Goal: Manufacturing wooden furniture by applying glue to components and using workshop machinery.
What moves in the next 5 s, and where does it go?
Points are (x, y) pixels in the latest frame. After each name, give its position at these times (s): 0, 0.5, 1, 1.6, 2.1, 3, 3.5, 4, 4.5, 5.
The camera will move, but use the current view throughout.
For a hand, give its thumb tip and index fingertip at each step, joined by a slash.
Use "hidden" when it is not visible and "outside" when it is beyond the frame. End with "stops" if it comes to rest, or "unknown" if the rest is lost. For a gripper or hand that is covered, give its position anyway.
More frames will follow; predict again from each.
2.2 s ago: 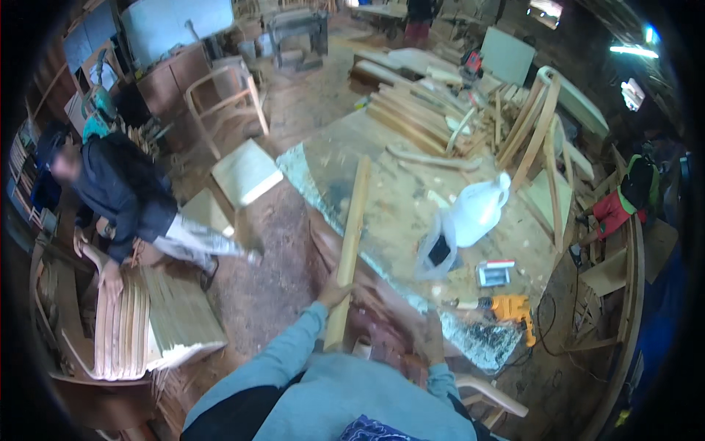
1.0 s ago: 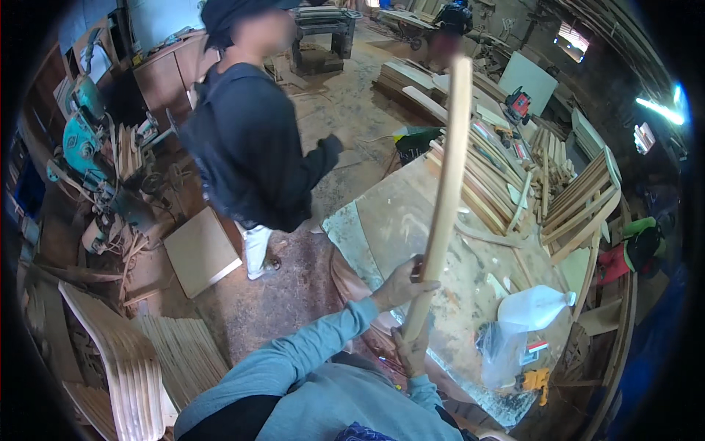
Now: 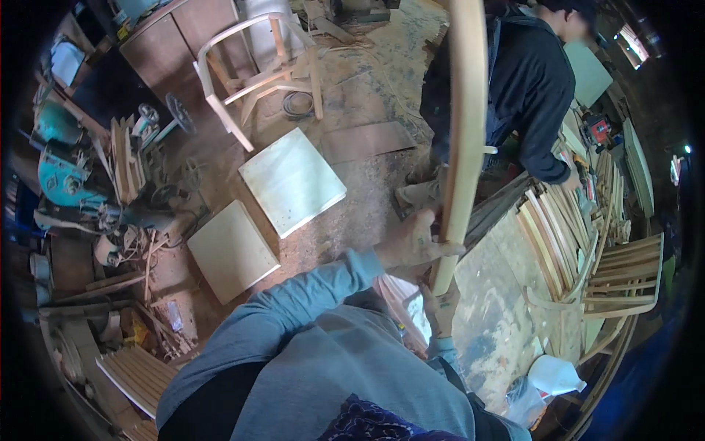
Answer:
long curved wooden piece with dowel: (466, 154) (416, 70) (411, 26) outside outside outside outside outside outside outside
left hand: (461, 254)/(455, 214) (439, 130)/(430, 116) (430, 64)/(427, 58) (433, 7)/(431, 9) outside outside outside outside outside outside
right hand: (420, 283)/(432, 270) (418, 178)/(423, 172) (425, 97)/(429, 95) (430, 36)/(437, 35) (435, 10)/(441, 11) outside outside outside outside outside

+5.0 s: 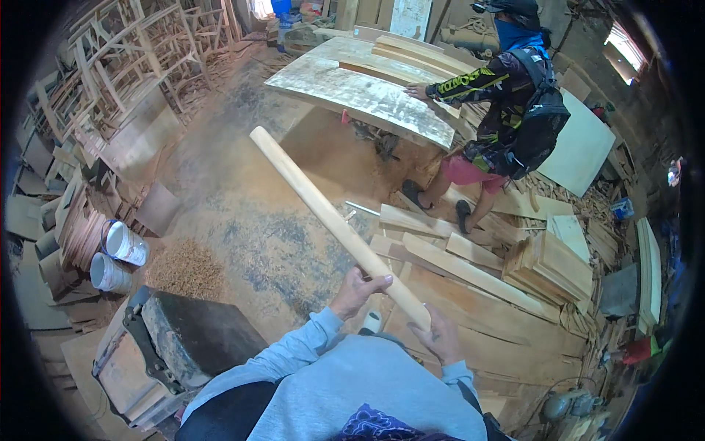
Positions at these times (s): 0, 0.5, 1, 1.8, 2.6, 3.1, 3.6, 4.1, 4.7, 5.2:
long curved wooden piece with dowel: (339, 228) (360, 207) (365, 200) (363, 204) (357, 215) (367, 213) (366, 193) (376, 163) (380, 150) (394, 150)
left hand: (388, 279)/(386, 274) (409, 256)/(404, 252) (409, 252)/(405, 249) (401, 256)/(395, 255) (403, 261)/(398, 256) (407, 255)/(405, 253) (410, 234)/(406, 232) (417, 197)/(413, 195) (421, 178)/(417, 178) (440, 177)/(430, 176)
right hand: (409, 329)/(424, 306) (425, 307)/(438, 287) (424, 306)/(438, 285) (417, 314)/(429, 294) (424, 311)/(435, 290) (426, 309)/(437, 288) (429, 287)/(439, 269) (436, 250)/(447, 234) (443, 230)/(451, 213) (460, 226)/(466, 208)

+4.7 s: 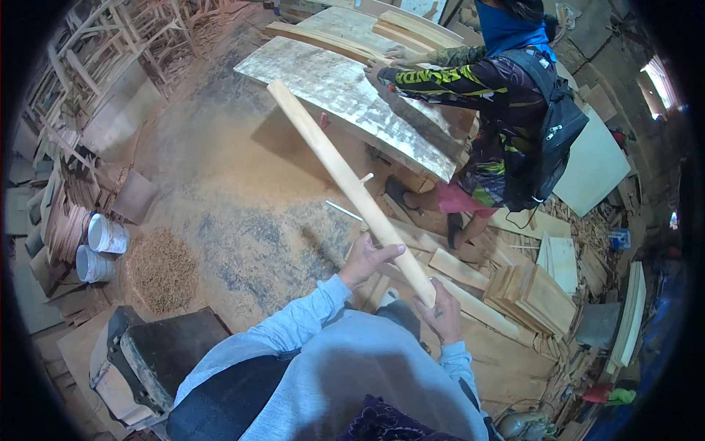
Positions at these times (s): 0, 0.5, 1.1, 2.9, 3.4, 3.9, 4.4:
long curved wooden piece with dowel: (356, 192) (374, 193) (391, 192) (352, 159) (352, 159) (373, 134) (383, 92)
left hand: (400, 247)/(397, 238) (426, 245)/(415, 232) (442, 238)/(432, 229) (389, 188)/(377, 181) (386, 186)/(377, 181) (405, 159)/(395, 155) (412, 106)/(401, 104)
right hand: (416, 301)/(431, 281) (438, 293)/(451, 271) (454, 283)/(464, 260) (423, 241)/(435, 215) (416, 240)/(429, 216) (432, 213)/(443, 191) (446, 155)/(451, 133)

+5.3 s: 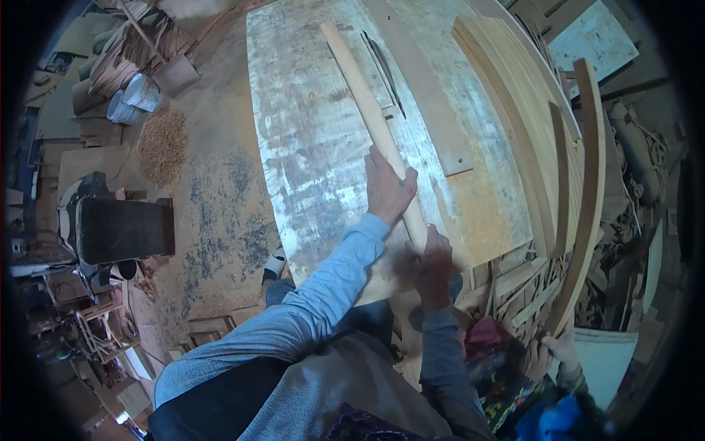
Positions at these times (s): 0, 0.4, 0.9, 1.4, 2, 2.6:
long curved wooden piece with dowel: (380, 132) (389, 129) (391, 130) (390, 124) (389, 121) (389, 118)
left hand: (409, 173)/(380, 153) (414, 170)/(388, 151) (410, 163)/(382, 141) (410, 155)/(382, 133) stops
right hand: (409, 249)/(431, 226) (414, 240)/(436, 219) (408, 235)/(427, 216) (411, 227)/(428, 208) stops

